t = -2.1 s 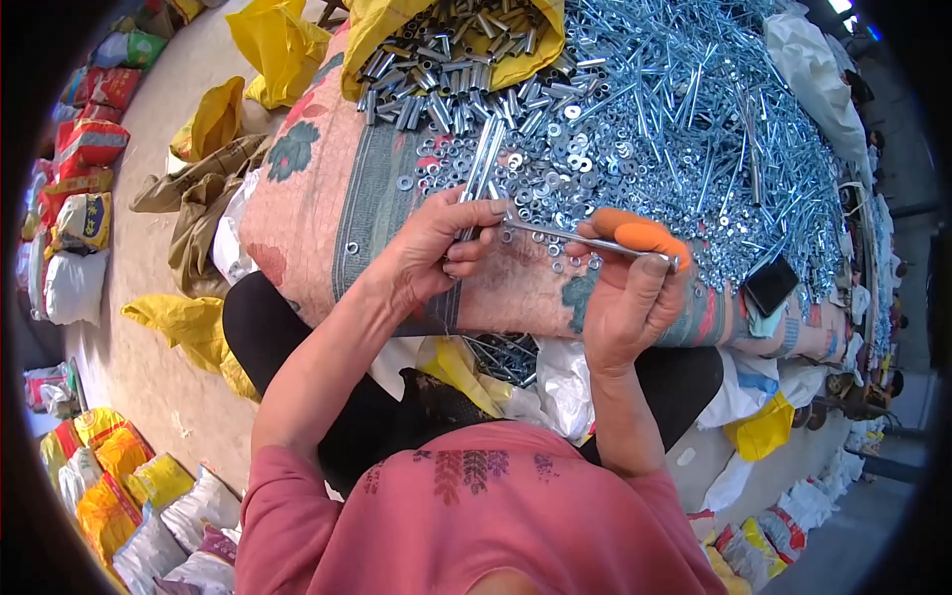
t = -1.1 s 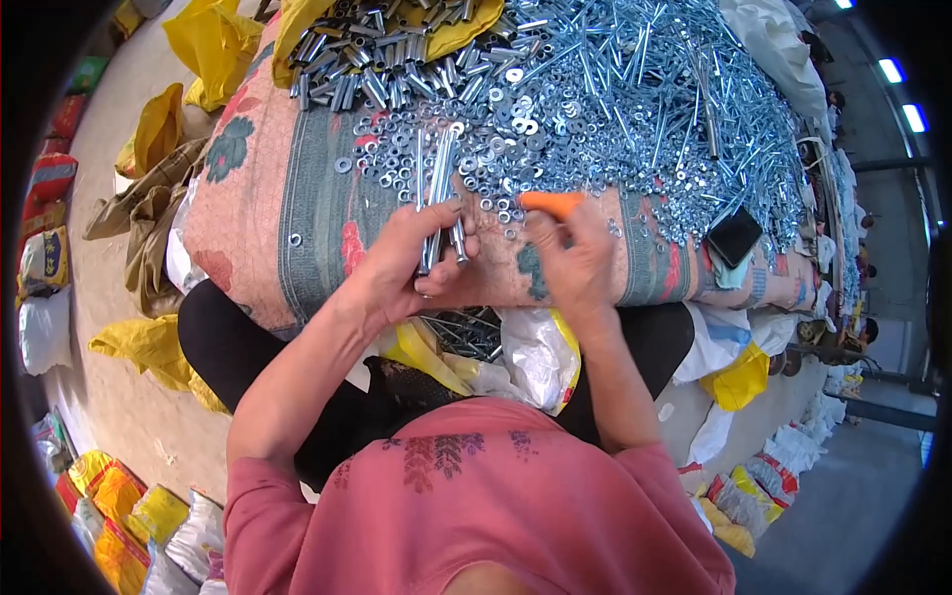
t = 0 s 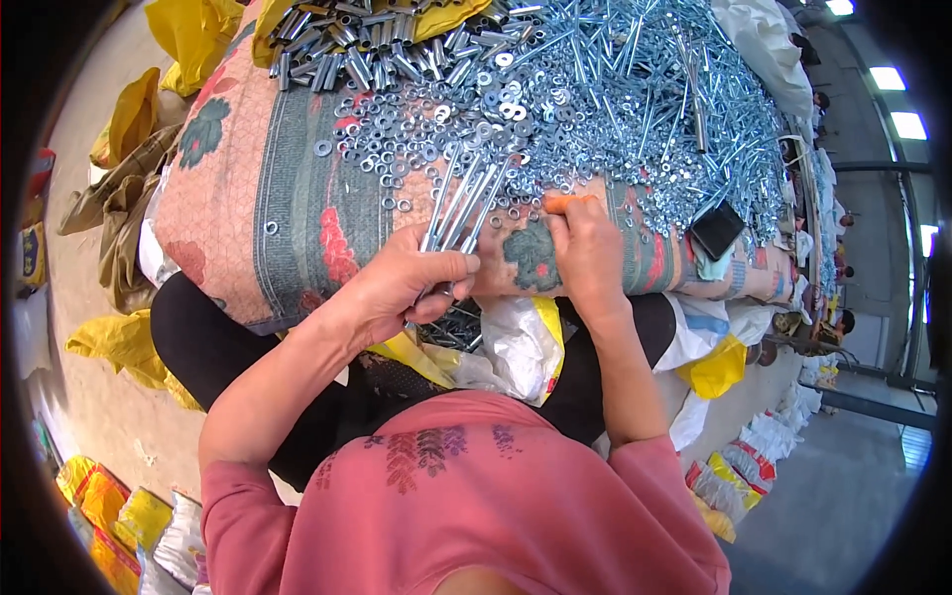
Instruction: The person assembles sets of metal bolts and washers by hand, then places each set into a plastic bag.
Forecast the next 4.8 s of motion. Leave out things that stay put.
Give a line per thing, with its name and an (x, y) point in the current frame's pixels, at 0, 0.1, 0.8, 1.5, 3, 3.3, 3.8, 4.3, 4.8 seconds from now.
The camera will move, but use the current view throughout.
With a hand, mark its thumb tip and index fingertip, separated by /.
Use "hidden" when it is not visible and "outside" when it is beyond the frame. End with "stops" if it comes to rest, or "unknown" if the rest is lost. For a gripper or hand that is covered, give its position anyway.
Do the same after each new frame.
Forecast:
bunch of long metal bolts: (454, 208) (450, 206) (480, 244) (472, 241) (466, 232) (467, 234) (469, 233) (470, 233) (475, 241)
long bolt with sleeve: (485, 211) (480, 212) (521, 254) (519, 257) (514, 244) (514, 247) (516, 245) (517, 245) (519, 259)
left hand: (474, 261)/(477, 251) (473, 264)/(472, 253) (484, 296)/(491, 288) (486, 297)/(485, 289) (474, 289)/(474, 282) (474, 291)/(476, 284) (478, 291)/(472, 282) (480, 291)/(475, 285) (477, 300)/(481, 292)
right hand: (553, 214)/(555, 204) (553, 215)/(557, 205) (559, 213)/(557, 208) (566, 225)/(564, 209) (619, 187)/(621, 178) (621, 193)/(623, 182) (625, 197)/(634, 187) (629, 185)/(629, 176) (561, 236)/(555, 217)

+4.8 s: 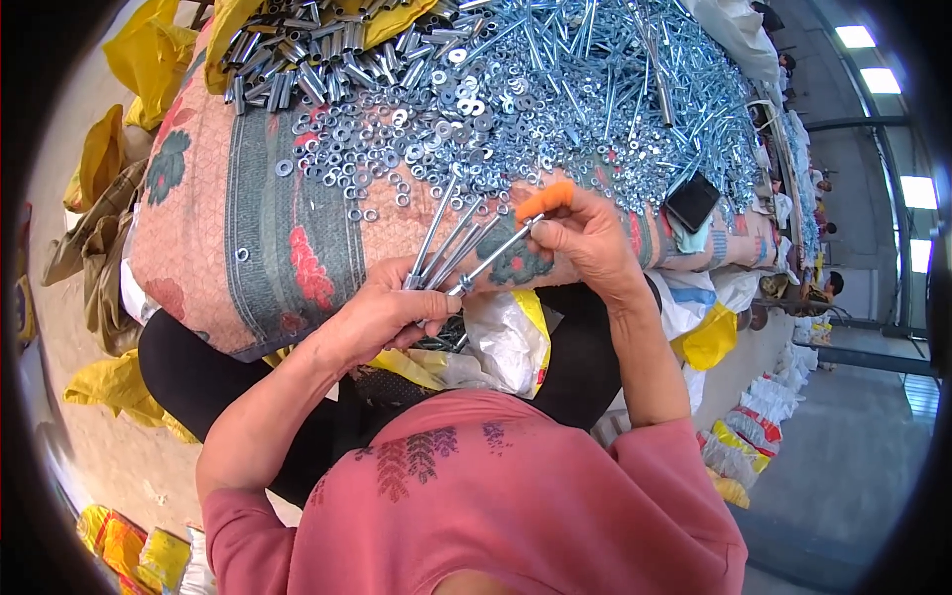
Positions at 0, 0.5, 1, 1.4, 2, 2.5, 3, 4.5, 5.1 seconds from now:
bunch of long metal bolts: (448, 242) (438, 236) (437, 233) (420, 215) (453, 246) (385, 209) (402, 217) (435, 225) (444, 240)
long bolt with sleeve: (494, 256) (521, 248) (520, 252) (506, 232) (524, 264) hidden hidden hidden hidden
long bolt with sleeve: hidden hidden hidden hidden hidden hidden hidden (479, 236) (493, 260)
left hand: (456, 302)/(459, 293) (462, 284)/(457, 288) (460, 289)/(453, 292) (448, 277)/(438, 281) (461, 294)/(450, 287) (406, 233)/(430, 212) (422, 244)/(435, 252) (454, 276)/(453, 277) (462, 295)/(463, 298)
right hand: (534, 227)/(526, 209) (507, 268)/(495, 247) (541, 227)/(514, 205) (537, 232)/(502, 215) (495, 281)/(486, 275) (521, 205)/(529, 204) (531, 199)/(526, 188) (551, 209)/(554, 202) (535, 245)/(541, 234)

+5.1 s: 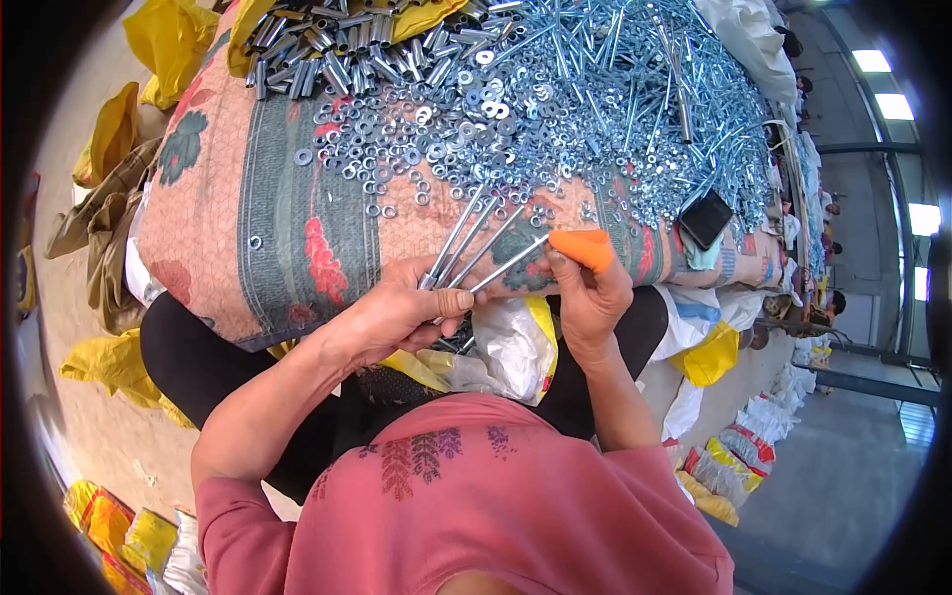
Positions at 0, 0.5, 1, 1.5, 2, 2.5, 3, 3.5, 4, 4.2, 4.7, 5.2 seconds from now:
bunch of long metal bolts: (461, 241) (471, 261) (463, 236) (465, 237) (456, 225) (457, 219) (458, 227) (458, 226) (462, 231) (466, 235) (462, 236) (477, 252)
long bolt with sleeve: (509, 265) (513, 286) (513, 258) (506, 261) (553, 253) (537, 252) (535, 263) (529, 256) (535, 270) (535, 268) (536, 269) (536, 277)
left hand: (476, 297)/(476, 300) (473, 313)/(487, 287) (470, 290)/(469, 289) (471, 291)/(469, 290) (468, 283)/(465, 283) (481, 287)/(462, 287) (478, 296)/(463, 297) (479, 294)/(462, 292) (479, 301)/(461, 304) (483, 303)/(466, 308) (480, 302)/(464, 305) (473, 304)/(469, 300)
right hand: (551, 252)/(558, 241) (560, 266)/(547, 259) (546, 212)/(547, 198) (544, 246)/(543, 226) (571, 254)/(560, 236) (557, 232)/(541, 208) (542, 259)/(527, 231) (517, 253)/(506, 244) (560, 251)/(523, 239) (582, 230)/(537, 223) (545, 257)/(519, 236) (510, 289)/(500, 281)

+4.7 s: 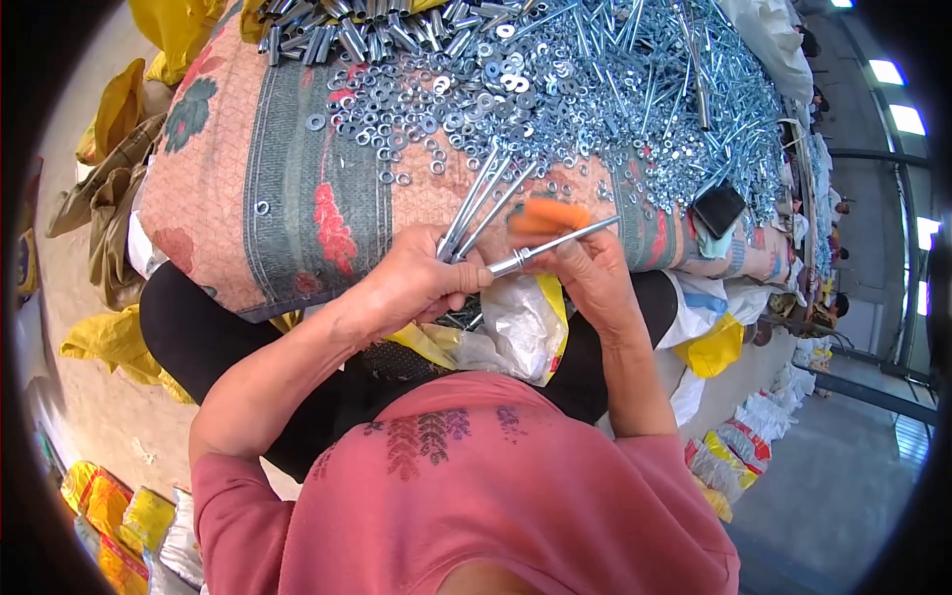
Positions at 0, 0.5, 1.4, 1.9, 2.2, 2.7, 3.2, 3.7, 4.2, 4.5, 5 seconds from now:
bunch of long metal bolts: (478, 207) (492, 224) (448, 180) (450, 181) (456, 184) (472, 206) (477, 215) (468, 211) (480, 216) (469, 197) (470, 204)
long bolt with sleeve: hidden hidden (488, 182) (491, 183) (503, 195) (521, 229) (535, 236) (531, 228) (534, 252) (529, 233) (528, 233)
left hand: (494, 275)/(477, 277) (487, 277)/(481, 273) (460, 228)/(467, 235) (458, 228)/(465, 238) (466, 232)/(467, 242) (476, 258)/(471, 257) (487, 263)/(490, 277) (481, 258)/(486, 269) (482, 274)/(479, 272) (477, 260)/(472, 264) (480, 262)/(475, 264)
right hand: (562, 231)/(535, 210) (524, 263)/(513, 256) (602, 178)/(599, 166) (596, 195)/(591, 177) (567, 209)/(570, 195) (574, 202)/(575, 195) (590, 207)/(595, 196) (587, 221)/(593, 205) (587, 232)/(554, 233) (588, 191)/(599, 172) (608, 160)/(612, 148)

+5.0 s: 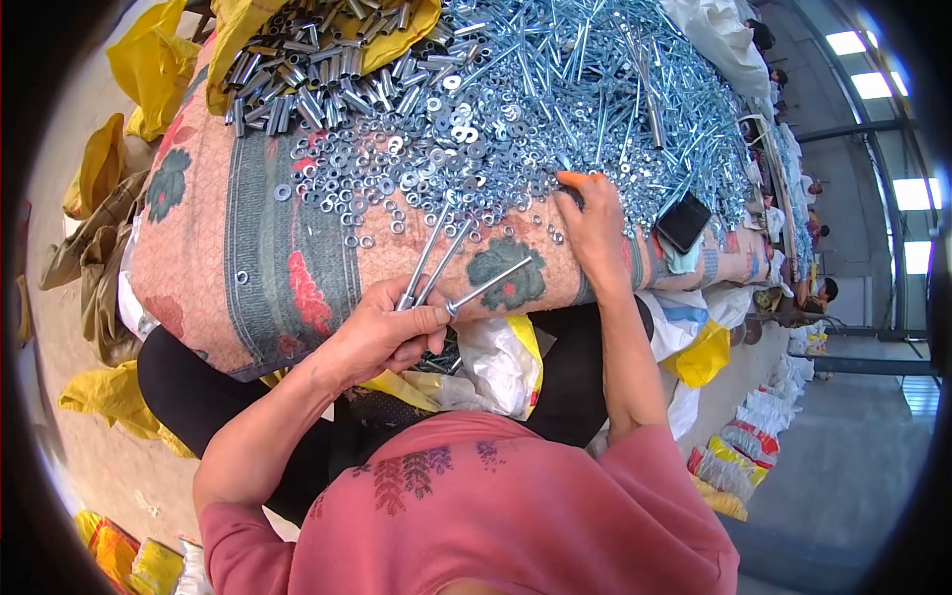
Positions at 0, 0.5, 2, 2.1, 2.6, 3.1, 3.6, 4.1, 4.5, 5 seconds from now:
bunch of long metal bolts: (433, 260) (430, 255) (413, 258) (402, 260) (424, 253) (432, 263) (468, 290) (433, 252) (422, 244) (420, 239)
long bolt with sleeve: (489, 283) (487, 278) (493, 279) (480, 280) (506, 285) (507, 286) (508, 296) hidden hidden hidden
left hand: (447, 315)/(443, 316) (444, 313)/(443, 314) (426, 304)/(428, 301) (425, 309)/(424, 303) (445, 308)/(438, 306) (450, 317)/(441, 315) (437, 325)/(430, 316) (435, 300)/(446, 301) (423, 291)/(436, 293) (424, 284)/(434, 287)
right hand: (567, 197)/(570, 185) (571, 193)/(575, 184) (474, 294)/(470, 279) (458, 288)/(462, 282) (524, 266)/(499, 256) (532, 272)/(492, 260) (486, 299)/(478, 304) (545, 234)/(548, 220) (570, 230)/(572, 222) (553, 205)/(546, 191)

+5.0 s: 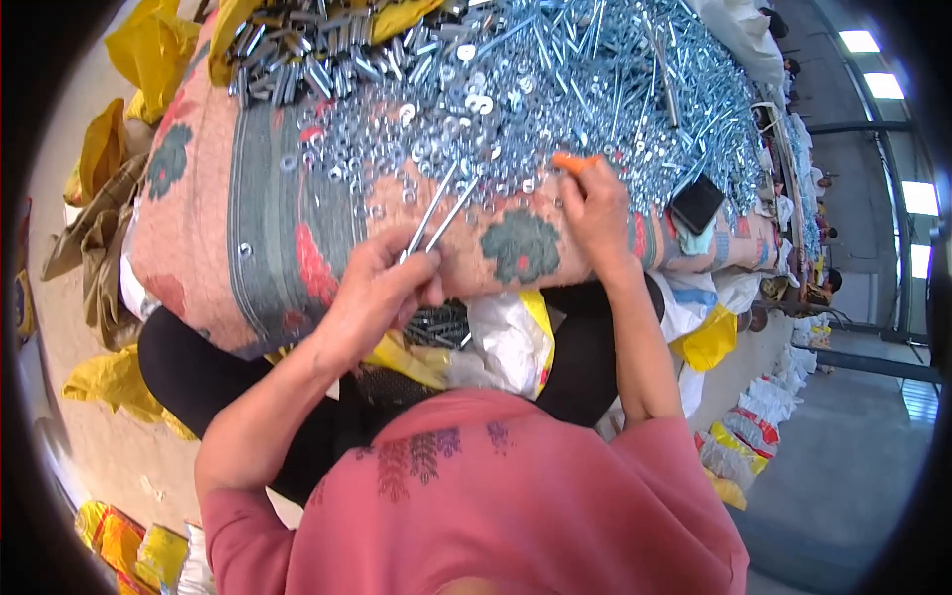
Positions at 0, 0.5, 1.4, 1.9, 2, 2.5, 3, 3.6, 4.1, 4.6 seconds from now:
bunch of long metal bolts: (430, 211) (437, 221) (458, 238) (450, 228) (444, 224) (449, 227) (457, 237) (445, 224) (433, 210) (468, 248)
long bolt with sleeve: (452, 214) (462, 227) (482, 254) (487, 249) (481, 243) (481, 245) (489, 258) (512, 242) (505, 228) (507, 253)
left hand: (434, 258)/(444, 261) (436, 262)/(445, 273) (455, 286)/(452, 290) (449, 282)/(446, 285) (446, 280)/(441, 283) (449, 279)/(445, 282) (461, 286)/(457, 291) (450, 272)/(448, 271) (441, 260)/(435, 261) (442, 284)/(430, 280)
right hand: (565, 180)/(558, 166) (572, 196)/(564, 179) (520, 230)/(515, 216) (497, 290)/(468, 268) (537, 230)/(533, 207) (570, 198)/(576, 186) (475, 275)/(464, 257) (516, 235)/(506, 213) (529, 243)/(502, 227) (484, 262)/(475, 266)

